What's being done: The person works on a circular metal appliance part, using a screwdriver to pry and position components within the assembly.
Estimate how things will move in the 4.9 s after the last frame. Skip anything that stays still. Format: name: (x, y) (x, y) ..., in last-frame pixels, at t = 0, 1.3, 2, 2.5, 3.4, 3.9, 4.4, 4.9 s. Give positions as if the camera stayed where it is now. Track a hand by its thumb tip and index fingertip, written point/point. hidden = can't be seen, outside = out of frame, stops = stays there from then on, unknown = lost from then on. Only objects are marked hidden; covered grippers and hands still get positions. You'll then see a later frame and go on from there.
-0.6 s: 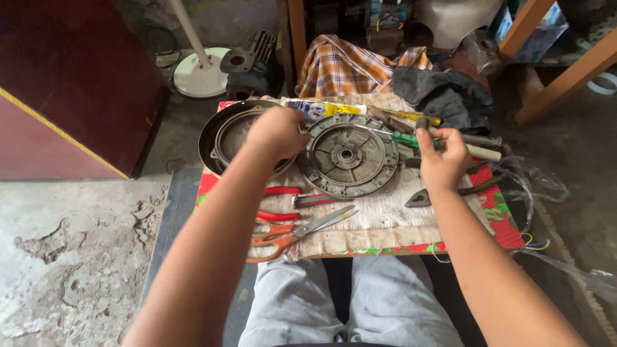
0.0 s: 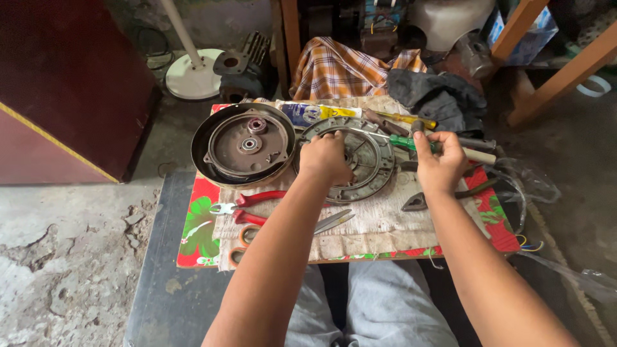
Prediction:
green-handled screwdriver: (398, 141) (398, 143) (398, 139) (396, 141) (423, 131) (425, 128) (424, 130) (416, 134)
small round metal retaining plate: hidden hidden hidden (355, 160) (359, 133) (377, 153) (343, 131) (258, 140)
left hand: (347, 177)/(337, 135) (362, 165)/(357, 159) (370, 164)/(351, 157) (361, 148)/(345, 146) (353, 129)/(347, 121) (355, 148)/(355, 138) (325, 128)/(321, 118) (244, 119)/(243, 113)
right hand: (418, 134)/(429, 141) (415, 135)/(430, 140) (415, 134)/(427, 141) (414, 135)/(426, 141) (444, 129)/(454, 136) (441, 131)/(453, 138) (430, 138)/(445, 142) (424, 140)/(440, 144)

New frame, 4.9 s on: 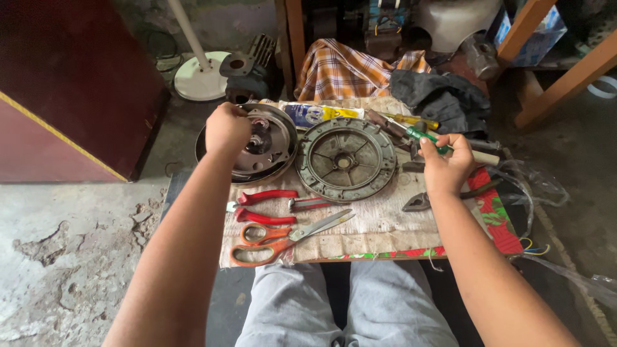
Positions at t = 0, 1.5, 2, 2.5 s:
small metal bearing: (260, 124) hidden (343, 138) (357, 130)
left hand: (242, 118)/(241, 112) (273, 125)/(246, 99) (353, 147)/(337, 115) (347, 130)/(331, 113)

